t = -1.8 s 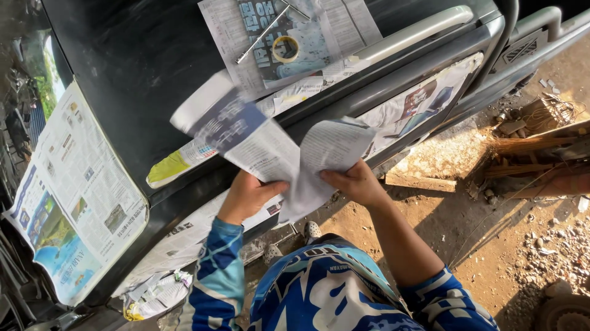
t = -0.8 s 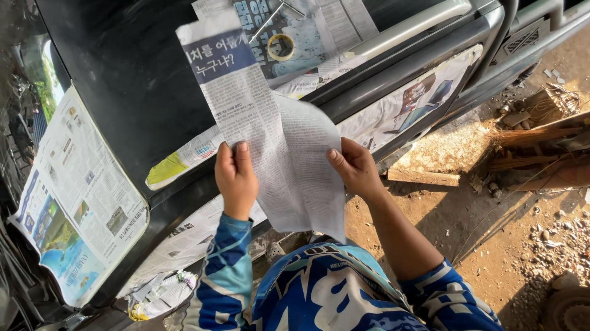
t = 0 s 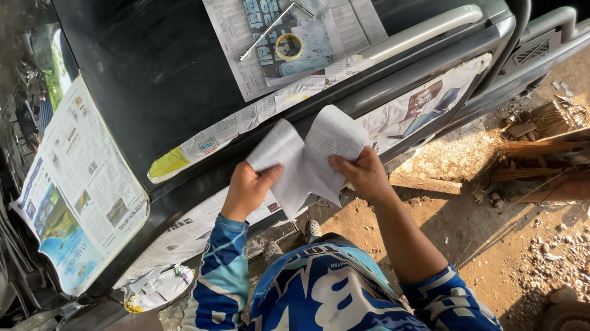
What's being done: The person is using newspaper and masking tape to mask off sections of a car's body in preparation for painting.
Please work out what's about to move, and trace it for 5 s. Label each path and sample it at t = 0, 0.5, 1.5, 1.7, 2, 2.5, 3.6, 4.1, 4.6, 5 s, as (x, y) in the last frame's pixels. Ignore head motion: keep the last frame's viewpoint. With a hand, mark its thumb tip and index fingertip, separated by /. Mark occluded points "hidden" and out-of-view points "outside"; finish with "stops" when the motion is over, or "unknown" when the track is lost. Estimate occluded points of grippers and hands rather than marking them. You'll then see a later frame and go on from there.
newspaper strip with blue headline: (281, 158) (279, 171) (268, 161) (275, 159) (238, 146) (224, 125) (240, 137) stops
torn newspaper strip with plain text: (332, 147) (331, 153) (331, 148) (339, 146) (378, 150) (335, 157) (296, 40) (281, 28) (274, 30) (274, 30)
metal T-handle socket wrench: (268, 29) (268, 29) (268, 29) (268, 29) (268, 29) (268, 29) (268, 29) (268, 29) (268, 29) outside
left hand: (285, 173)/(280, 170) (263, 152)/(269, 151) (264, 166)/(265, 166) (256, 150)/(261, 156) (204, 133)/(207, 149) (209, 110)/(212, 122) (218, 121)/(221, 136) (219, 120)/(221, 134) stops
right hand: (333, 161)/(328, 152) (335, 160)/(332, 153) (327, 171)/(326, 162) (343, 160)/(343, 154) (400, 144)/(405, 140) (348, 170)/(351, 165) (315, 38)/(313, 39) (277, 50)/(281, 49) (244, 76)/(245, 71) (245, 81)/(243, 79)

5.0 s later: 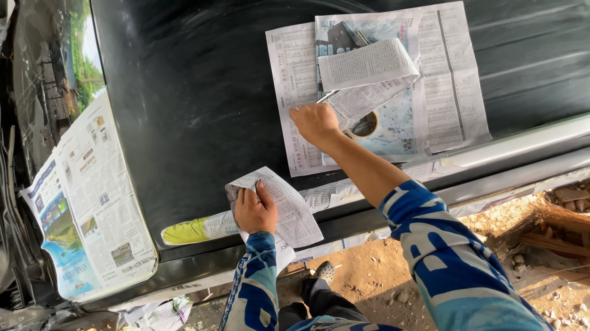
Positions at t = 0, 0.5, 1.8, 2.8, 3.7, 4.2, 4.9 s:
newspaper strip with blue headline: (282, 207) (283, 208) (286, 210) (275, 207) outside outside outside
roll of masking tape: (363, 123) (363, 123) (363, 123) (419, 299) hidden hidden hidden
metal T-handle socket wrench: (327, 96) (339, 86) (367, 86) (380, 134) stops
left hand: (260, 182)/(260, 194) (261, 182)/(260, 197) (260, 182)/(259, 197) (250, 180)/(250, 190) outside outside outside
right hand: (302, 120)/(300, 117) (300, 109)/(303, 107) (313, 123)/(319, 104) (403, 297)/(412, 282) outside outside outside

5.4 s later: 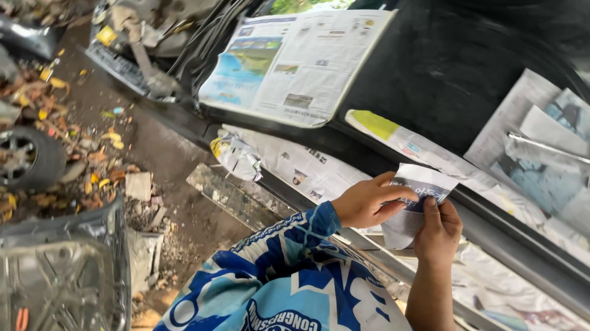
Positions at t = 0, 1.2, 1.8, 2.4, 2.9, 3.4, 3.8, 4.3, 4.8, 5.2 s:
newspaper strip with blue headline: (417, 198) (386, 177) (404, 183) (407, 200) (412, 188) (432, 205) (430, 214) (420, 196) (437, 236) (437, 252)
roll of masking tape: hidden (426, 189) (428, 207) (442, 216) (466, 232) (491, 224) (472, 224) (481, 249) (483, 250) (484, 272)
left hand: (402, 208)/(413, 196) (383, 182)/(387, 174) (408, 191)/(415, 182) (411, 191)/(409, 189) (394, 166)/(391, 165) (428, 193)/(423, 194) (426, 212)/(427, 198) (416, 206)/(422, 188) (447, 232)/(461, 202) (441, 248)/(439, 244)
right hand: (431, 200)/(425, 193) (420, 206)/(426, 188) (413, 229)/(415, 215) (431, 215)/(445, 202) (488, 230)/(488, 225) (445, 217)/(451, 214) (434, 221)/(436, 223) (449, 247)/(444, 250) (446, 248)/(479, 253) (447, 267)/(480, 278)

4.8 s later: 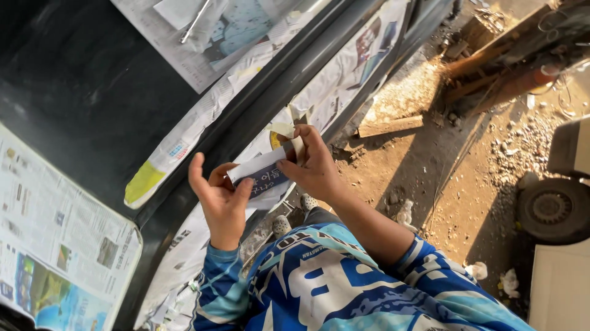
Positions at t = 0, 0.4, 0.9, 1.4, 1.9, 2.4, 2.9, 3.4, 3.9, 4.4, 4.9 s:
newspaper strip with blue headline: (261, 177) (283, 170) (298, 168) (299, 172) (302, 166) (307, 153) (280, 154) (273, 143) (315, 123) (328, 132) (323, 101)
roll of masking tape: (282, 136) (305, 135) (333, 123) (326, 121) (321, 122) (329, 112) (244, 41) (223, 40) stops
left hand: (253, 178)/(226, 154) (278, 170)/(277, 165) (290, 160)/(293, 157) (293, 165)/(295, 164) (296, 165)/(298, 155) (291, 142)/(291, 141) (266, 166)/(258, 159) (261, 147)/(259, 147) (297, 128)/(295, 127) (305, 133)/(302, 130) (312, 138)/(308, 136)
right hand: (279, 164)/(287, 137) (300, 162)/(312, 137) (312, 149)/(317, 144) (297, 149)/(309, 146) (301, 151)/(309, 138) (326, 129)/(321, 117) (251, 62)/(239, 52) (296, 85)/(290, 89) (337, 130)/(302, 141) (342, 129)/(336, 125) (339, 60)/(331, 54)

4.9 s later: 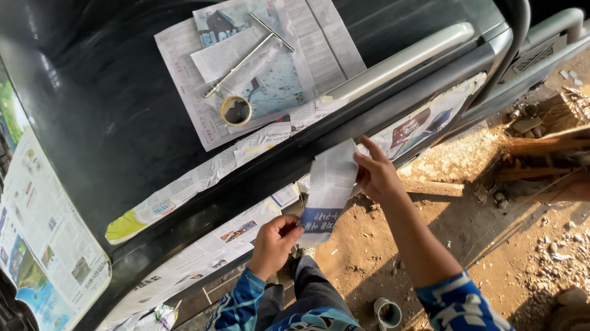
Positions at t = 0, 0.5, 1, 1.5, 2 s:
newspaper strip with blue headline: (328, 191) (389, 36) (347, 59) (338, 49) (319, 51)
left hand: (303, 230)/(301, 224) (323, 121)/(319, 121) (327, 125)/(322, 123) (319, 97)/(316, 89) (315, 90)/(316, 79)
right hand: (358, 152)/(354, 136) (420, 52)/(424, 34) (359, 38)/(357, 20) (353, 59)/(368, 37) (356, 66)/(351, 71)

